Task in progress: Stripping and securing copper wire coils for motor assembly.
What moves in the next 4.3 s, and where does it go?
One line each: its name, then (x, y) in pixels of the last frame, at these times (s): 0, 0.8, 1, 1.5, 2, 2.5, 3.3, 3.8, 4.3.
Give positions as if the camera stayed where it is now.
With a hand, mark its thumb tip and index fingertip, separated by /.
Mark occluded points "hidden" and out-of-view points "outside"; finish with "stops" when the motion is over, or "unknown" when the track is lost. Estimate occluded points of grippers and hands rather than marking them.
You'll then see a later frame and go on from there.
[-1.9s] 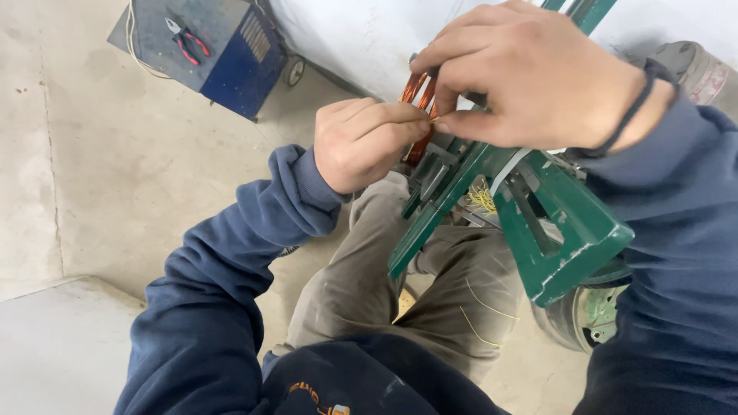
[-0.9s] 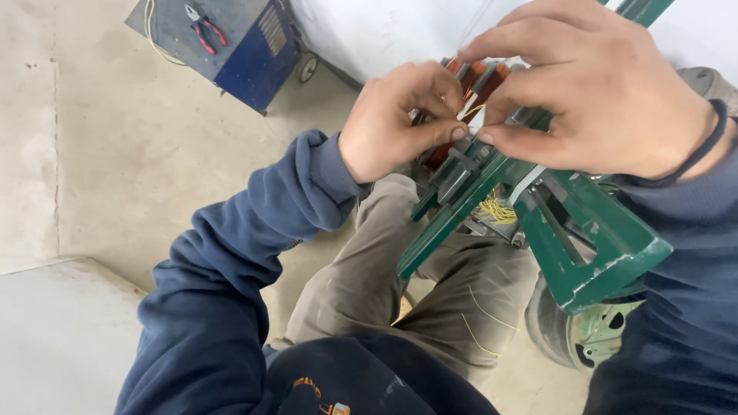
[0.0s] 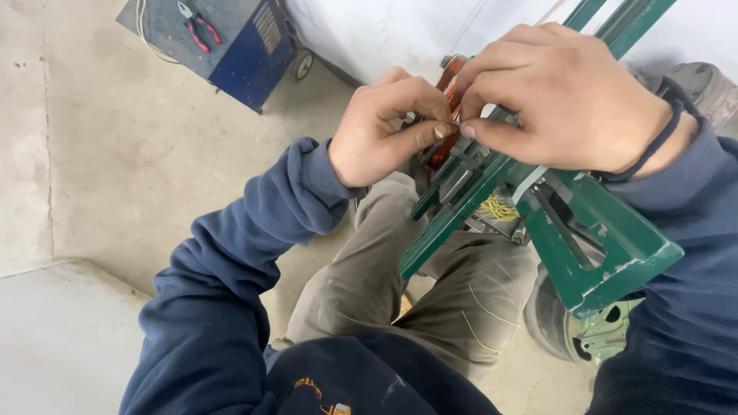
green coil winding frame with copper coils: (517, 173) (517, 173) (517, 173) (531, 164) (400, 173) (493, 219) stops
short yellow tie string: (450, 127) (446, 141) (458, 119) (445, 111) hidden hidden hidden hidden hidden
short yellow tie string: (487, 311) (487, 311) (487, 311) (487, 311) (487, 311) (487, 311) (461, 295) (443, 284) (409, 262)
left hand: (442, 134)/(444, 121) (425, 136)/(445, 126) (432, 143)/(455, 137) (423, 152)/(447, 142) (396, 183)/(406, 171) (385, 227)/(393, 200) (450, 289)/(463, 267) (413, 275)/(415, 275) (390, 272)/(396, 238)
right hand: (473, 124)/(475, 110) (463, 123)/(466, 107) (478, 117)/(491, 111) (502, 90)/(514, 72) (615, 336)/(612, 338) (512, 318)/(519, 305) (472, 309)/(479, 306) (450, 296)/(455, 290) (436, 285)/(437, 280)

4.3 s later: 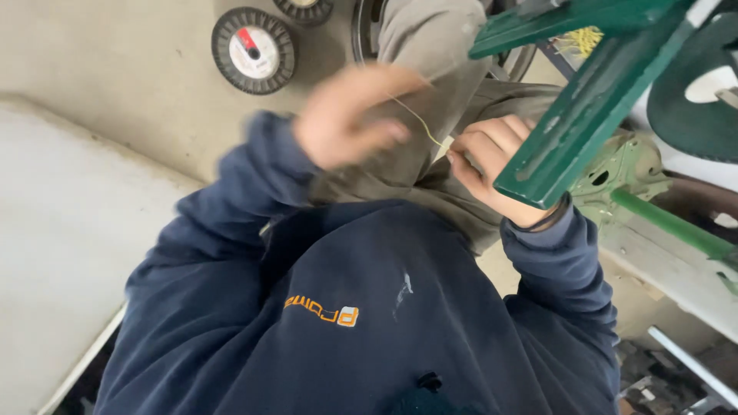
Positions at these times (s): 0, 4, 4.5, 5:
short yellow tie string: (421, 121) outside outside outside
left hand: (401, 133)/(415, 83) outside outside outside
right hand: (456, 152)/(460, 146) outside unknown

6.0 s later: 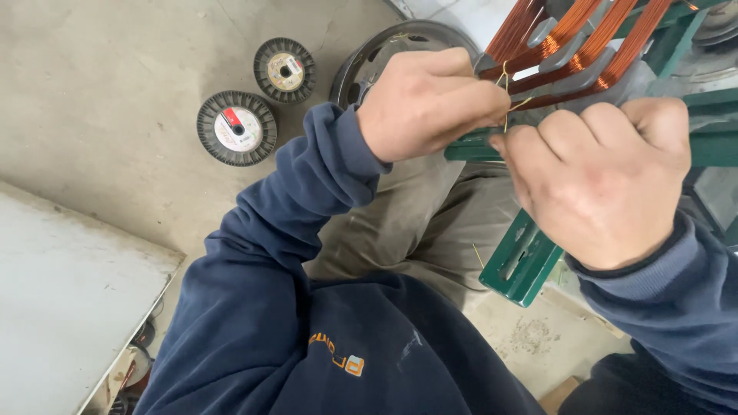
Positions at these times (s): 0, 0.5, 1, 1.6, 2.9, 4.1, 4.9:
green coil winding frame with copper coils: (600, 104) (600, 104) (600, 104) (600, 104) (480, 176) (573, 183) (573, 183)
short yellow tie string: (479, 256) (479, 256) (479, 256) (479, 256) (479, 256) (463, 249) (493, 245)
left hand: (497, 117)/(497, 107) (484, 104)/(490, 95) (481, 91)/(487, 86) (480, 105)/(492, 100) (438, 251)/(432, 240) (490, 204)/(493, 214) (487, 244)/(489, 235)
right hand: (506, 135)/(538, 157) (525, 126)/(527, 95) (539, 97)/(546, 105) (550, 100)/(557, 110) (481, 274)/(495, 266) (445, 258)/(455, 255) (496, 248)/(496, 250)

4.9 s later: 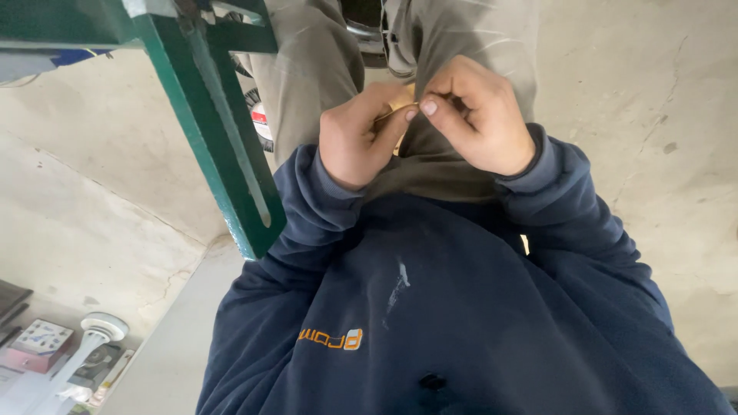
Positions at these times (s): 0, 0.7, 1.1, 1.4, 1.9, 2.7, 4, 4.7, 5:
short yellow tie string: (413, 106) (426, 105) (424, 112) (421, 109) (421, 113) (414, 102) (417, 105) (476, 117) (595, 2)
left hand: (412, 109)/(404, 97) (414, 112)/(412, 111) (404, 113)/(405, 124) (405, 112)/(406, 115) (402, 108)/(410, 132) (403, 110)/(410, 116) (401, 134)/(402, 126) (408, 228)/(415, 222) (364, 161)/(370, 155)
right hand: (427, 100)/(433, 101) (440, 89)/(438, 105) (437, 104)/(436, 102) (437, 101)/(432, 103) (434, 111)/(439, 102) (442, 98)/(440, 93) (428, 120)/(429, 114) outside/(602, 10) (592, 47)/(598, 52)

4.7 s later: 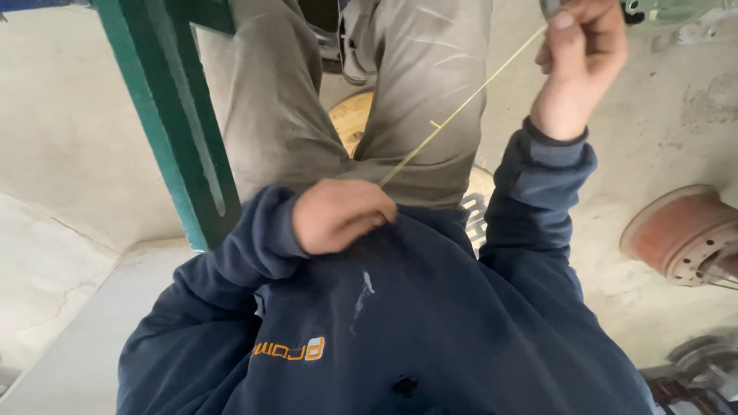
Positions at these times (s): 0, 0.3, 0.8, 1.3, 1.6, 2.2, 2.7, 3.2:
short yellow tie string: (452, 115) (564, 18) (447, 101) (448, 78) (453, 64) (439, 88) (431, 94) (486, 78)
left hand: (381, 223)/(388, 217) (339, 152)/(346, 146) (367, 133)/(354, 130) (401, 104)/(382, 85) (369, 107)/(355, 101) (375, 96)/(371, 90) (377, 106)/(371, 103) (364, 107)/(359, 91)
right hand: (567, 15)/(561, 29) (557, 60)/(560, 66) (533, 84)/(537, 86) (502, 90)/(504, 93) (504, 91)/(505, 90) (504, 92)/(504, 89) (488, 87)/(494, 87) (554, 61)/(546, 59)

